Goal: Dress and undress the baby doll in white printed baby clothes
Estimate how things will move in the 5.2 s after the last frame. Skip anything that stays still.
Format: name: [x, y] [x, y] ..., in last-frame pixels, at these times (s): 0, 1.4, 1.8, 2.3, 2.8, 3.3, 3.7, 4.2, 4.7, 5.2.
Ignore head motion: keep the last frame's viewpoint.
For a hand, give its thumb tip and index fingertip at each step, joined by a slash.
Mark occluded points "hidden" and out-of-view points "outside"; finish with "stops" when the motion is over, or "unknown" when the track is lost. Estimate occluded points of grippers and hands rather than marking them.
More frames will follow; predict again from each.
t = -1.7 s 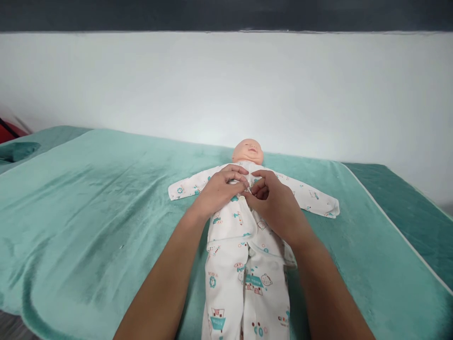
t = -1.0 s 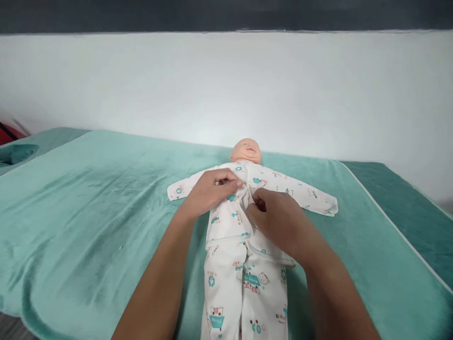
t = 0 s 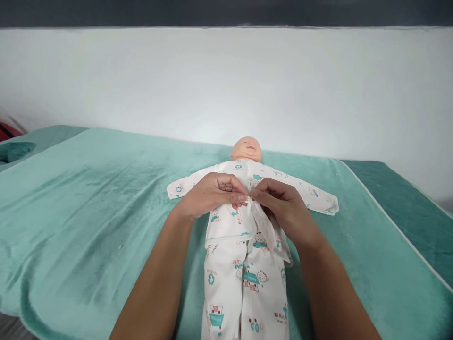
left hand: [250, 198]/[246, 197] [252, 206]/[243, 200] [242, 179]/[244, 180] [248, 166]/[257, 161] [246, 172]/[255, 165] [213, 240]/[221, 225] [205, 237]/[211, 232] [201, 244]/[201, 247] [201, 245]/[210, 245] [195, 244]/[200, 249]
right hand: [251, 188]/[261, 203] [250, 188]/[254, 199] [273, 173]/[270, 178] [263, 176]/[254, 180] [254, 173]/[246, 164] [256, 193]/[251, 172] [267, 257]/[264, 226] [300, 263]/[292, 263] [292, 266]/[285, 267] [301, 269]/[292, 269]

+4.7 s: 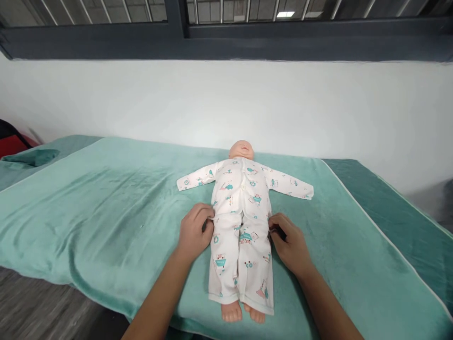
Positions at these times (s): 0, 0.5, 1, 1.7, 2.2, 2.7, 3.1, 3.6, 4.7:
white printed baby pants: [241, 255] [241, 255] [241, 255] [241, 255] [241, 255] [241, 255] [241, 255] [241, 255] [239, 245]
left hand: [207, 219]/[214, 218] [203, 219]/[207, 221] [189, 194]/[187, 180] [187, 184]/[184, 173] [179, 174]/[177, 173] [176, 170]/[170, 162] [178, 177]/[174, 165] [178, 185]/[179, 180] [219, 308]/[220, 296]
right hand: [276, 231]/[270, 231] [282, 232]/[275, 232] [289, 210]/[284, 200] [306, 187]/[310, 182] [306, 183]/[305, 175] [310, 180]/[312, 172] [310, 183]/[309, 176] [303, 188]/[298, 180] [236, 306]/[230, 311]

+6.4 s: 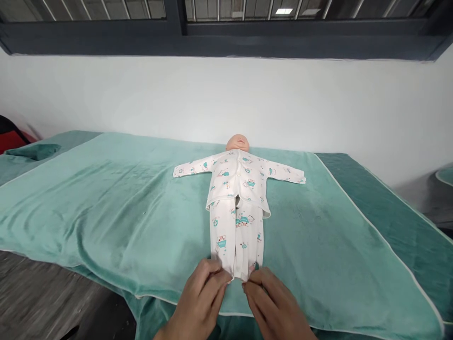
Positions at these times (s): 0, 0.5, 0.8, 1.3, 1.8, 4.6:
left hand: [221, 284]/[232, 278] [207, 182]/[208, 181] [224, 175]/[223, 171] [216, 176]/[217, 178] [214, 182]/[213, 184] [182, 178]/[159, 151]
right hand: [253, 291]/[244, 294] [268, 182]/[269, 188] [260, 170]/[260, 180] [263, 186]/[264, 184] [271, 183]/[268, 183] [247, 204]/[242, 163]

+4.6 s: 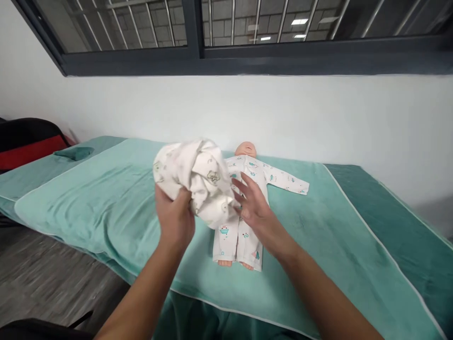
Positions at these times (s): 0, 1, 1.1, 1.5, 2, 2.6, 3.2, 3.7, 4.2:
crumpled cream baby garment: [198, 179] [330, 211] [323, 217] [330, 223] [303, 222] [320, 227] stops
left hand: [192, 183]/[175, 160] [222, 186]/[223, 183] [225, 182]/[227, 179] [243, 157]/[247, 154] stops
right hand: [242, 208]/[243, 173] [329, 225]/[332, 207] [327, 233]/[327, 212] [318, 222]/[329, 203] [299, 220]/[292, 203] [256, 157]/[259, 151] [252, 158]/[247, 156] [252, 160]/[245, 155] [253, 159]/[249, 158]

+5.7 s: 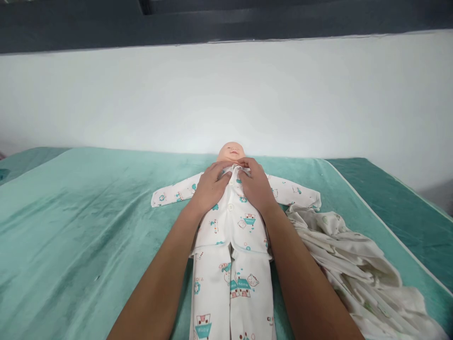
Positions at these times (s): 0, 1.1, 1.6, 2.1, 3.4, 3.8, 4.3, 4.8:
left hand: [229, 172]/[237, 164] [230, 184]/[231, 187] [231, 184]/[229, 189] [231, 184]/[229, 189] [233, 202]/[232, 207] [229, 210]/[226, 210] [229, 210]/[223, 212] [224, 210]/[224, 213]
right hand: [242, 171]/[236, 162] [240, 193]/[233, 189] [239, 194]/[233, 188] [238, 195]/[234, 187] [246, 198]/[238, 202] [246, 202]/[237, 209] [243, 201]/[232, 208] [241, 205]/[230, 215]

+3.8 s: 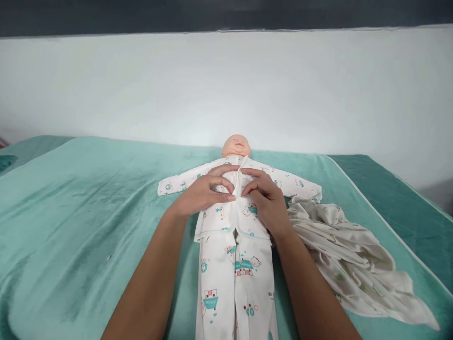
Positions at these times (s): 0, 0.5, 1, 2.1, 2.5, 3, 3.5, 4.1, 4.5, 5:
white printed baby shirt: [237, 195] [236, 195] [235, 195] [235, 198] [237, 193] [237, 185] [238, 184] [238, 183] [235, 184] [235, 187]
left hand: [237, 197]/[234, 197] [236, 198]/[230, 200] [231, 198]/[231, 200] [229, 181]/[230, 176] [214, 172]/[213, 171] [196, 173]/[204, 164] [205, 177]/[213, 163] [202, 177]/[211, 163] [200, 172]/[206, 163] [191, 169]/[195, 166]
right hand: [252, 191]/[244, 197] [249, 190]/[238, 196] [247, 193]/[236, 202] [239, 181]/[248, 182] [260, 171]/[263, 178] [271, 183]/[281, 171] [299, 200]/[306, 190] [272, 173]/[259, 166] [230, 162]/[222, 156] [215, 176]/[213, 172]

